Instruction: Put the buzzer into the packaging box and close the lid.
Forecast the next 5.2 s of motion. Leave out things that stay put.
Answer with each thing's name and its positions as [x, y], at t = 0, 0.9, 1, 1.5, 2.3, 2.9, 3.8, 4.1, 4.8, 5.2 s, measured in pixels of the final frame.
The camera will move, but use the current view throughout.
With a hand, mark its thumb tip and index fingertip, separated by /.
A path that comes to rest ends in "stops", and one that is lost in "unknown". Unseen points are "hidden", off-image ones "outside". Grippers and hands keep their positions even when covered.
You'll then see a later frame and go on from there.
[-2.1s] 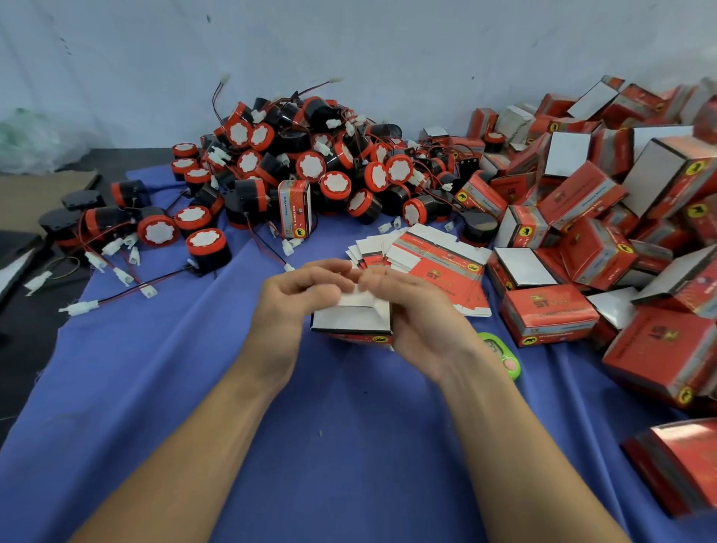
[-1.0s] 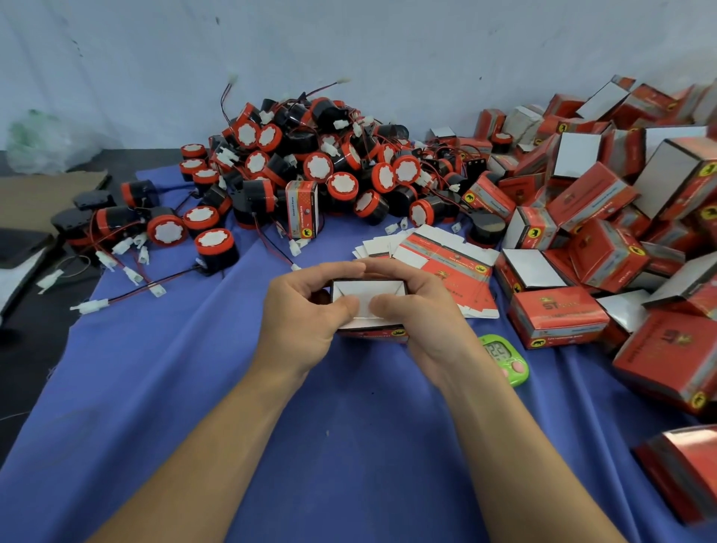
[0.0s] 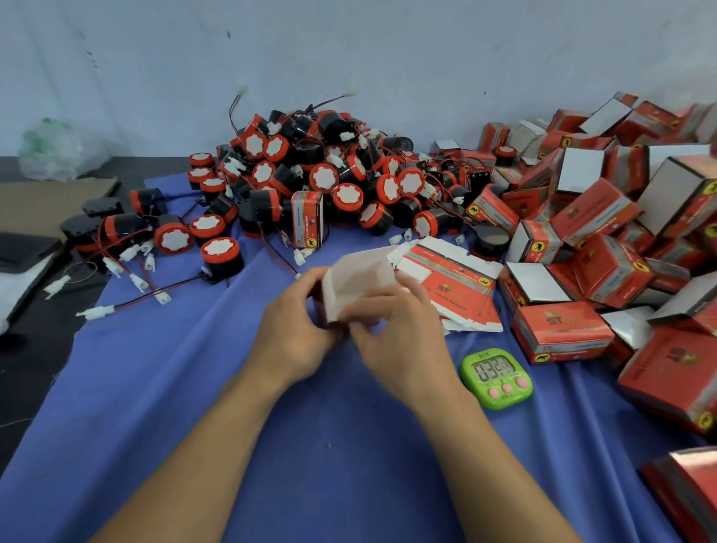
red and white packaging box: [354, 291] [337, 295] [338, 295] [337, 293] [336, 293] [335, 293] [331, 295] [338, 297] [339, 299] [328, 294]
red and black wired buzzer: [375, 218] [364, 216] [363, 216] [365, 227] [421, 101] [349, 185] [318, 298] [320, 297] [321, 298] [314, 296]
left hand: [347, 332]/[346, 277] [319, 334]/[328, 283] [318, 334]/[329, 282] [321, 339]/[330, 281] [319, 342]/[332, 289] [320, 341]/[329, 289] [316, 338]/[335, 295] [334, 294]/[335, 281] [336, 293]/[334, 284] [335, 302]/[334, 286]
right hand: [360, 317]/[340, 315] [358, 235]/[374, 213] [358, 233]/[368, 212] [374, 225]/[375, 222] [424, 100]/[413, 106] [329, 208]/[351, 184] [341, 314]/[348, 315] [370, 297]/[342, 280] [382, 299]/[358, 304] [329, 300]/[344, 309]

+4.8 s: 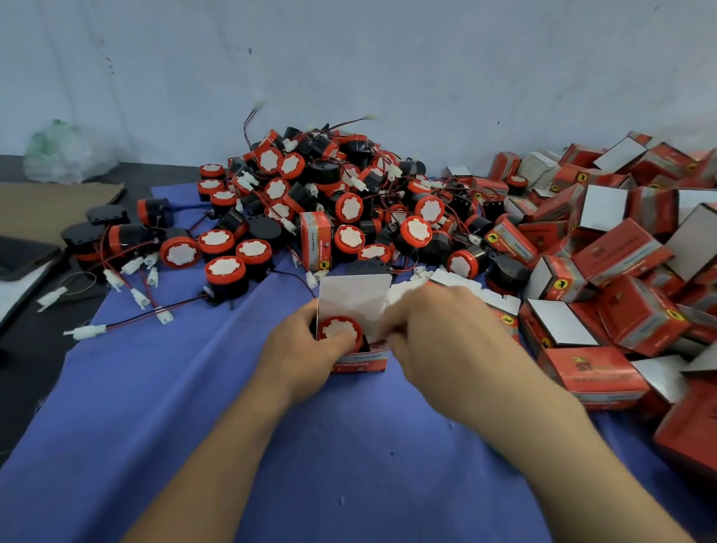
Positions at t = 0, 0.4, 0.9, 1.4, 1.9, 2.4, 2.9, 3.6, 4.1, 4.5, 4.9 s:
red and white packaging box: [353, 329] [341, 323] [336, 312] [351, 326] [352, 336] [360, 336] [363, 333] [364, 335] [368, 333] [354, 337] [354, 344]
left hand: [351, 324]/[348, 312] [348, 331]/[348, 315] [344, 335]/[344, 328] [355, 332]/[354, 314] [355, 337]/[357, 321] [359, 342]/[358, 310] [366, 349]/[361, 313] [374, 348]/[367, 306] [389, 340]/[363, 283] [367, 322]/[336, 284] [343, 321]/[362, 301]
right hand: [405, 336]/[378, 340] [345, 332]/[363, 344] [352, 332]/[345, 332] [374, 341]/[376, 361] [366, 338]/[368, 314] [370, 362]/[361, 314] [375, 341]/[366, 310] [383, 327]/[372, 322] [397, 312]/[385, 325] [371, 340]/[361, 328] [369, 348]/[363, 321]

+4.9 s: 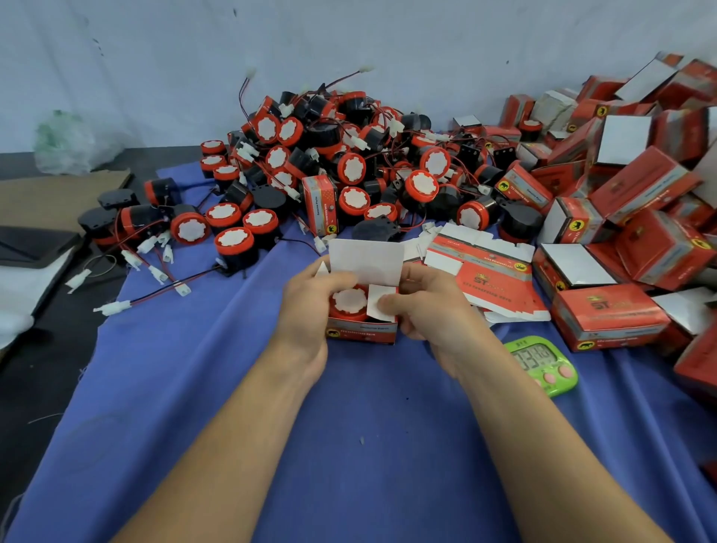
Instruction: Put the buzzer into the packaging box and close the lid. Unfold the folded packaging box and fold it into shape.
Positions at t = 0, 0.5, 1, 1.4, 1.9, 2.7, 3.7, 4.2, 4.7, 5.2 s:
red and white packaging box: [364, 300] [363, 312] [365, 316] [367, 320] [369, 321] [531, 117] hidden hidden hidden hidden
red and white packaging box: [484, 272] [484, 272] [484, 272] [484, 272] [484, 272] [484, 272] [399, 242] [373, 267] [393, 252] [359, 278]
left hand: [351, 279]/[368, 257] [345, 297]/[365, 281] [359, 338]/[370, 295] [356, 312]/[370, 290] [355, 311]/[370, 297] [332, 271]/[336, 250] [348, 302]/[332, 253] [319, 275]/[337, 274] [350, 293]/[372, 278] [342, 302]/[346, 263]
right hand: [380, 304]/[372, 278] [381, 301]/[366, 280] [375, 331]/[361, 286] [379, 310]/[364, 290] [386, 297]/[366, 283] [553, 170]/[505, 170] [420, 247]/[426, 272] [441, 230]/[438, 222] [348, 301]/[341, 252] [367, 305]/[360, 282]

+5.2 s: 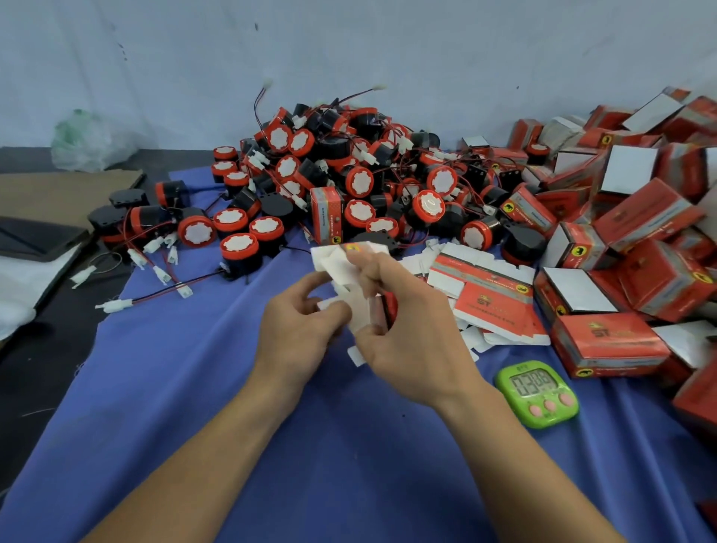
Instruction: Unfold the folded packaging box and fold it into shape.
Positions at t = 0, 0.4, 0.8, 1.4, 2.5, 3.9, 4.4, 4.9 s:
red and white packaging box: [361, 291] [383, 300] [378, 304] [366, 303] [384, 310] [382, 329] [379, 332] [372, 271]
left hand: [342, 313]/[348, 275] [351, 299]/[378, 279] [357, 282]/[360, 264] [337, 285]/[362, 274] [346, 276]/[378, 294] [365, 311]/[380, 275] [372, 310]/[378, 293] [380, 317]/[352, 260]
right hand: [367, 319]/[361, 296] [415, 280]/[422, 272] [410, 281]/[399, 281] [394, 269]/[383, 264] [394, 296]/[371, 275] [381, 309]/[380, 294] [386, 272]/[362, 299] [376, 306]/[365, 286]

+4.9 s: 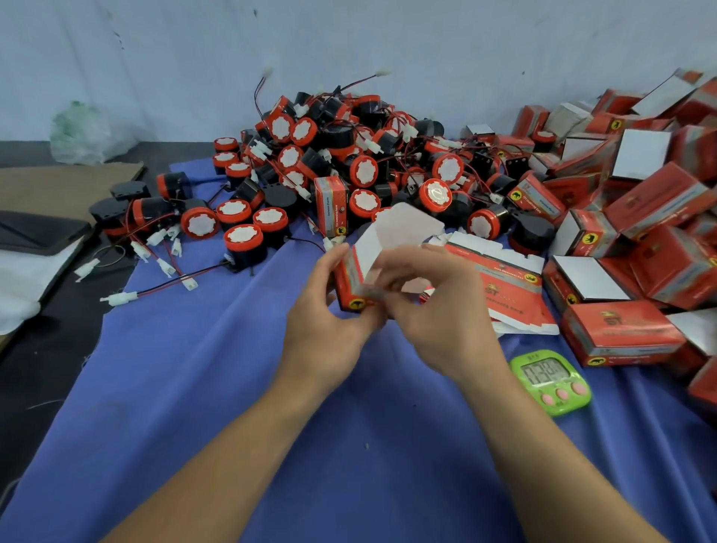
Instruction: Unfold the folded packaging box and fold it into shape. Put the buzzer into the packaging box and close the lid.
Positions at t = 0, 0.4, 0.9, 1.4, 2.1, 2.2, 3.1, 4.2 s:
red and white packaging box: [381, 260] [356, 285] [357, 283] [354, 284] [371, 301] [370, 310] [367, 296] [364, 291]
red and black wired buzzer: [376, 235] [376, 235] [384, 236] [505, 215] [428, 234] [376, 272] [356, 306] [347, 300]
left hand: [389, 306]/[359, 250] [359, 332]/[348, 299] [359, 330]/[346, 294] [360, 329]/[343, 294] [367, 347]/[365, 312] [370, 350]/[365, 312] [372, 351]/[372, 299] [372, 327]/[354, 268]
right hand: [385, 295]/[373, 274] [434, 257]/[441, 207] [380, 254]/[379, 227] [523, 212]/[470, 214] [439, 225]/[430, 225] [385, 265]/[383, 241] [363, 304]/[355, 279] [428, 319]/[428, 286]

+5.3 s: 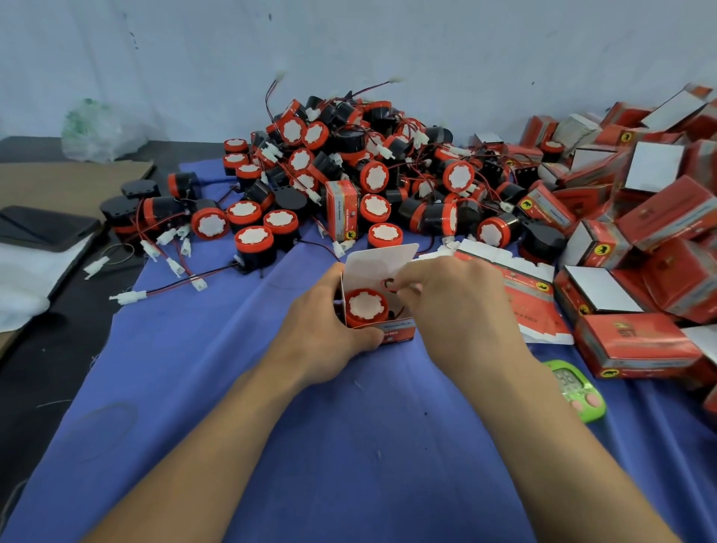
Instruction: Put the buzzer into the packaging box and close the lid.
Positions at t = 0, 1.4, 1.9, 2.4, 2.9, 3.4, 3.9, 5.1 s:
red and white packaging box: [379, 299] [386, 304] [382, 295] [388, 300] [389, 304] [391, 306] [392, 325] [395, 336]
red and black wired buzzer: [366, 307] [378, 309] [376, 304] [389, 308] [389, 308] [390, 311] hidden hidden
left hand: [382, 337]/[371, 274] [391, 343]/[382, 283] [402, 332]/[384, 277] [368, 302]/[383, 283] [372, 299]/[389, 283] [369, 303]/[386, 274] [367, 302]/[387, 294] [392, 321]/[407, 300]
right hand: [414, 287]/[394, 282] [420, 282]/[404, 278] [415, 294]/[401, 294] [433, 280]/[406, 250] [404, 297]/[395, 278] [412, 298]/[398, 288] [420, 310]/[397, 300] [419, 325]/[400, 313]

